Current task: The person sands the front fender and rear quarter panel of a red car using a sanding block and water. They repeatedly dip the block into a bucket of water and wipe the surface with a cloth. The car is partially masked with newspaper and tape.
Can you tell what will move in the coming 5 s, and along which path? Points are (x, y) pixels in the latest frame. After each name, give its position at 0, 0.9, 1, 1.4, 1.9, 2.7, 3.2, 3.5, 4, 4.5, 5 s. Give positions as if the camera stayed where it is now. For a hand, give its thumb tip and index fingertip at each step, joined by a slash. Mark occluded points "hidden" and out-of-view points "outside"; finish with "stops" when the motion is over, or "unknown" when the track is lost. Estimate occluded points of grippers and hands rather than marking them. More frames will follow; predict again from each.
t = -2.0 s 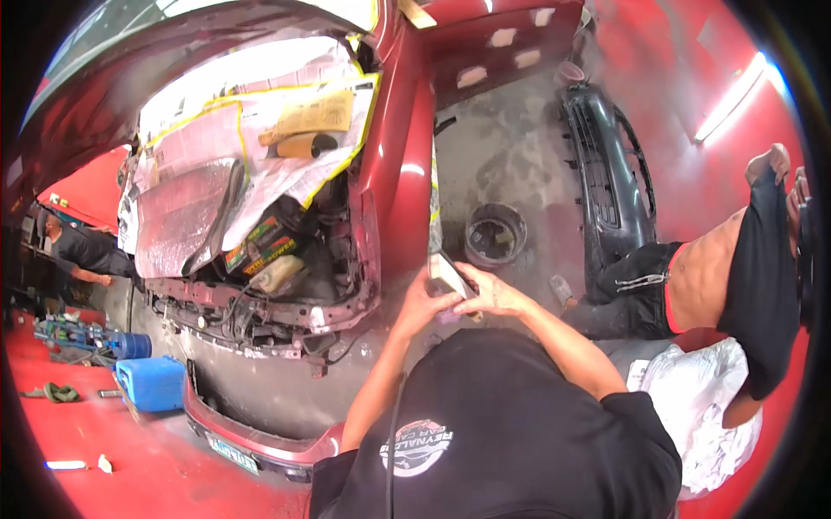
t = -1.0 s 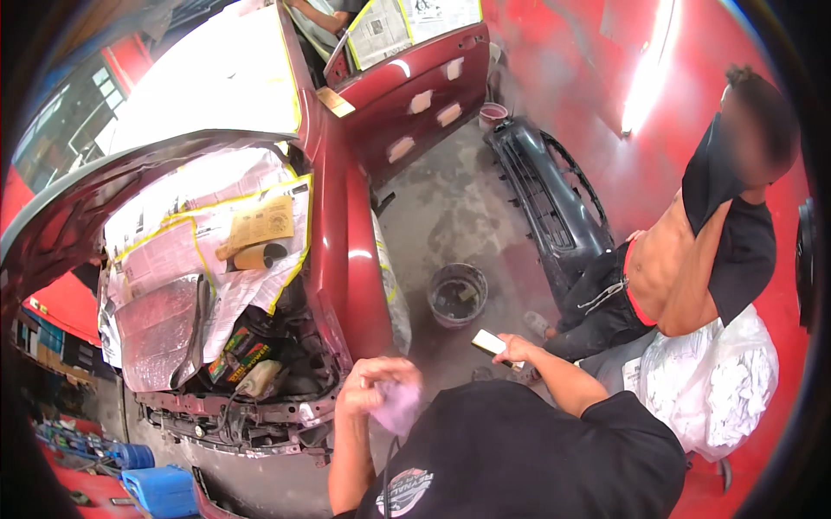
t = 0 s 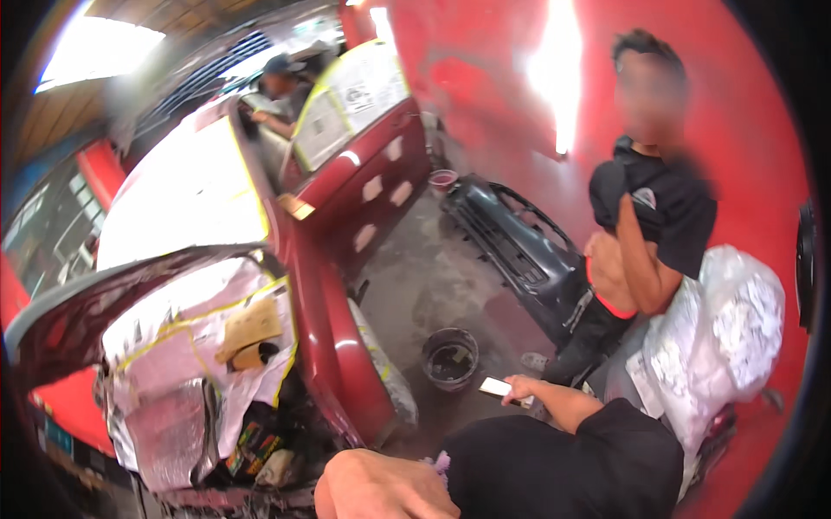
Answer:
sanding block: (500, 389) (509, 388) (502, 389) (496, 392) (518, 402) (496, 363) (514, 365) (513, 353) (353, 284) (311, 270) (307, 239)
purple cloth: (441, 462) (421, 465) (403, 454) (409, 476) (427, 507) (363, 387) (315, 309) (300, 243) (303, 315) (311, 318) (311, 317)
left hand: outside outside outside (402, 493)/(425, 444) (419, 489)/(418, 484) (369, 390)/(362, 380) (318, 320)/(320, 304) (305, 257)/(309, 246) (307, 327)/(309, 312) stops
right hand: (503, 405)/(506, 388) (512, 405)/(515, 388) (506, 404)/(509, 386) (503, 408)/(504, 389) (526, 415)/(523, 399) (489, 372)/(500, 361) (508, 370)/(519, 367) (508, 358)/(513, 359) (353, 292)/(358, 280) (304, 274)/(309, 260) (302, 247)/(306, 236)

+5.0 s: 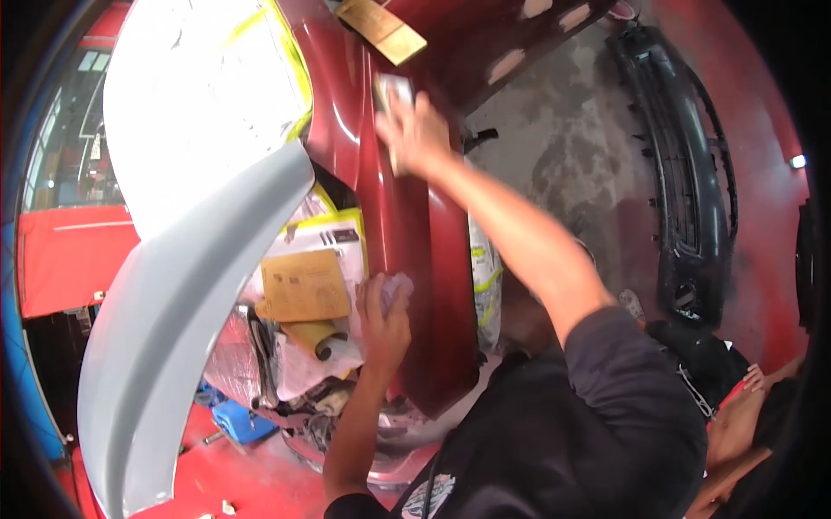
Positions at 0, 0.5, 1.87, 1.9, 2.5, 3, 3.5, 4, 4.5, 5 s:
sanding block: (393, 106) (395, 98) (417, 101) (424, 90) (393, 180) (395, 125) (563, 291) (573, 319) (582, 334) (587, 310)
purple cloth: (395, 291) (394, 285) (393, 291) (393, 288) (392, 298) (392, 293) (370, 181) (381, 92) (395, 95) (417, 324)
left hand: (396, 306)/(402, 285) (396, 305)/(402, 283) (392, 312)/(399, 289) (392, 309)/(400, 287) (392, 316)/(398, 294) (392, 307)/(393, 288) (389, 206)/(373, 172) (392, 121)/(386, 92) (401, 117)/(409, 98) (404, 334)/(413, 311)
right hand: (382, 127)/(392, 96) (372, 125)/(385, 96) (392, 141)/(403, 109) (398, 115)/(412, 92) (379, 184)/(387, 142) (385, 144)/(396, 106) (560, 290)/(564, 272) (574, 324)/(576, 302) (581, 338)/(583, 316) (589, 312)/(588, 289)

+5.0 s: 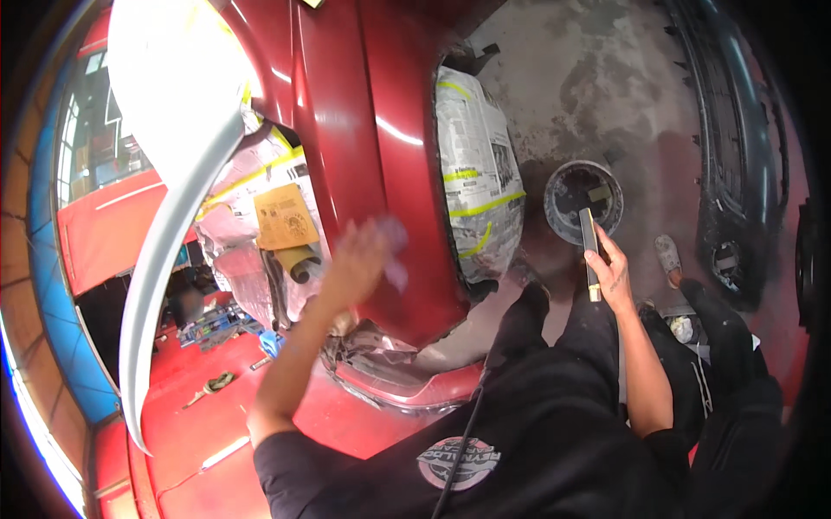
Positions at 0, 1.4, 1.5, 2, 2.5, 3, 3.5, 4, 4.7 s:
sanding block: (590, 250) (597, 285) (597, 277) (580, 273) (578, 294) (501, 317) (481, 336) (464, 335) (410, 334)
purple cloth: (387, 247) (300, 301) (278, 276) (304, 224) (286, 276) (365, 316) (291, 241) (288, 211) (302, 246)
yellow-backed sandpaper sheets: (286, 227) (286, 227) (286, 227) (286, 227) (286, 227) (286, 227) (286, 227) (304, 204) (270, 224)
left hand: (374, 256)/(383, 233) (276, 288)/(279, 286) (262, 262)/(266, 276) (283, 212)/(291, 204) (265, 263)/(267, 259) (336, 293)/(341, 291) (266, 234)/(268, 221) (275, 200)/(270, 198) (280, 236)/(284, 229)
right hand: (590, 253)/(595, 226) (601, 278)/(590, 264) (605, 266)/(592, 256) (587, 270)/(578, 251) (586, 294)/(579, 275) (495, 338)/(508, 288) (475, 358)/(484, 301) (457, 358)/(466, 300) (404, 354)/(406, 303)

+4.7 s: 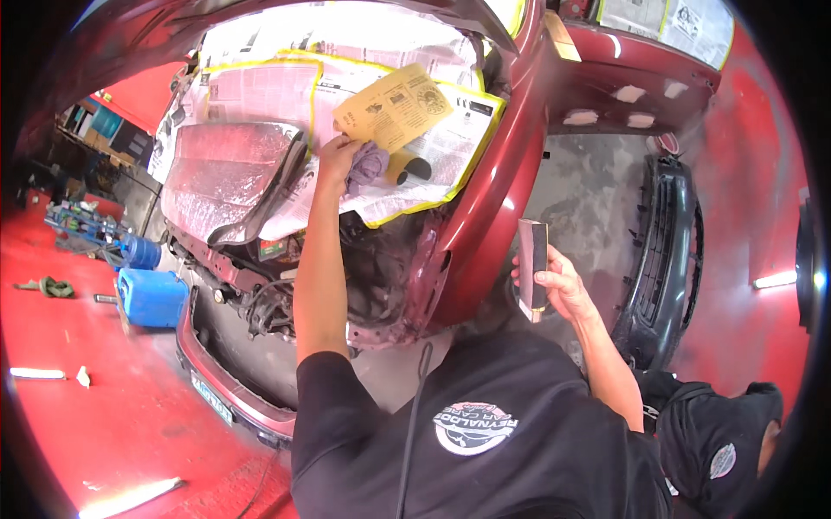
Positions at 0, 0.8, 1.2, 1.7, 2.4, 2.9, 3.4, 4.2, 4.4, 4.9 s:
sanding block: (532, 267) (573, 274) (577, 283) (581, 278) (617, 299) (621, 318) (566, 321) (556, 318) stops
purple cloth: (366, 165) (377, 155) (370, 149) (428, 247) (559, 288) (549, 282) (537, 328) (535, 318) (528, 323) (525, 328)
yellow-backed sandpaper sheets: (392, 117) (409, 113) (401, 113) (470, 203) (575, 257) (575, 275) (548, 306) (547, 301) (540, 306) (531, 320)
black bucket with wire handle: (515, 288) (515, 288) (515, 288) (515, 288) (515, 288) (515, 288) (515, 288) (534, 295) stops
left hand: (361, 139)/(364, 138) (383, 130)/(377, 125) (371, 126)/(358, 120) (427, 218)/(414, 193) (571, 267)/(570, 248) (563, 289)/(556, 277) (537, 320)/(533, 314) (537, 310)/(532, 304) (532, 315)/(526, 309) (532, 316)/(530, 311)
right hand: (538, 277)/(525, 246) (580, 283)/(568, 258) (587, 290)/(571, 264) (596, 285)/(574, 260) (628, 311)/(610, 287) (623, 318)/(616, 315) (570, 316)/(562, 319) (557, 314)/(551, 318) (558, 306)/(548, 314) (556, 304)/(554, 312)

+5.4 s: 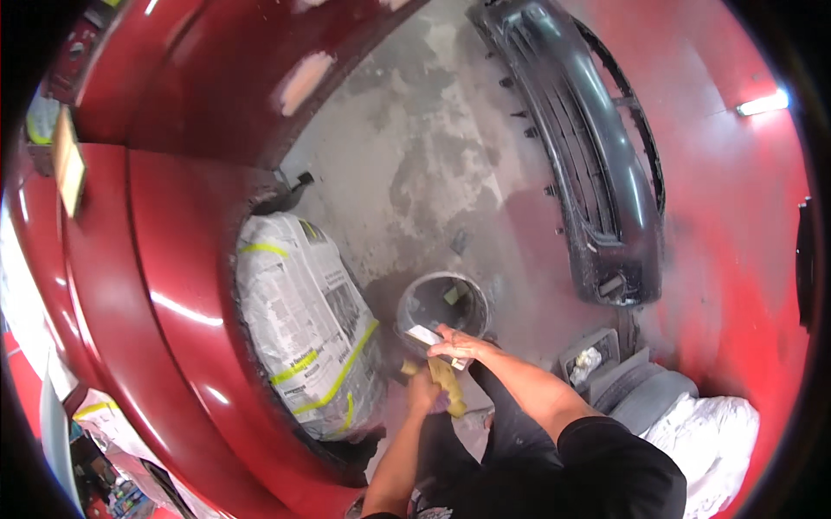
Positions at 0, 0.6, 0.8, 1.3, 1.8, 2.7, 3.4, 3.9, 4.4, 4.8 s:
sanding block: (435, 344) (457, 351) (480, 364) (526, 379) (484, 451) outside outside outside outside outside
purple cloth: (439, 397) (455, 444) hidden hidden hidden hidden hidden hidden hidden hidden
yellow-backed sandpaper sheets: (441, 380) (451, 420) (446, 422) (444, 448) (465, 497) (475, 516) outside outside outside outside
black bucket with wire handle: (443, 313) (463, 338) (490, 348) (519, 377) (491, 426) outside outside outside outside (185, 515)
left hand: (437, 383)/(432, 377) (447, 433)/(433, 425) (448, 440)/(434, 436) (442, 457)/(437, 453) (474, 498)/(464, 497) (480, 516)/(476, 516) outside outside outside outside
right hand: (430, 356)/(437, 333) (450, 374)/(464, 335) (467, 396)/(475, 350) (512, 407)/(519, 362) (489, 473)/(482, 431) outside outside outside outside outside

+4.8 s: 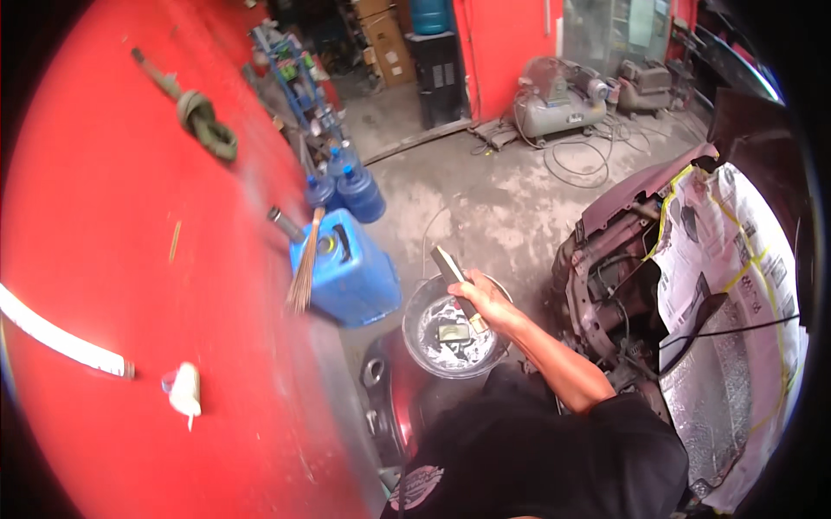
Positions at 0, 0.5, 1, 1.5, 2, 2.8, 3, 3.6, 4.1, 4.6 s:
sanding block: (456, 283) (502, 160) (598, 133) (642, 147) (665, 157) (698, 139) (704, 135) (722, 124) (724, 122) (729, 122)
purple cloth: hidden hidden hidden (565, 58) (613, 71) hidden hidden (678, 82) hidden hidden
yellow-backed sandpaper sheets: (395, 488) (352, 324) (461, 146) (574, 54) (621, 72) (648, 77) (655, 82) (683, 85) (684, 86) (701, 88)
black bucket with wire handle: (454, 324) (507, 179) (580, 135) (625, 143) (650, 150) (690, 134) (696, 130) (713, 120) (717, 118) (722, 118)
left hand: (408, 474)/(400, 469) (380, 323)/(376, 318) (458, 146)/(457, 143) (569, 54)/(568, 52) (615, 69)/(615, 69) (648, 79)/(649, 80) (654, 81)/(655, 82) (681, 83)/(681, 83) (685, 88)/(685, 88) (700, 87)/(701, 88)
right hand: (452, 289)/(457, 285) (502, 156)/(506, 171) (596, 130)/(594, 137) (642, 144)/(638, 147) (665, 154)/(661, 158) (698, 136)/(695, 141) (705, 131)/(703, 138) (722, 122)/(721, 126) (723, 119)/(723, 125) (728, 120)/(727, 123)

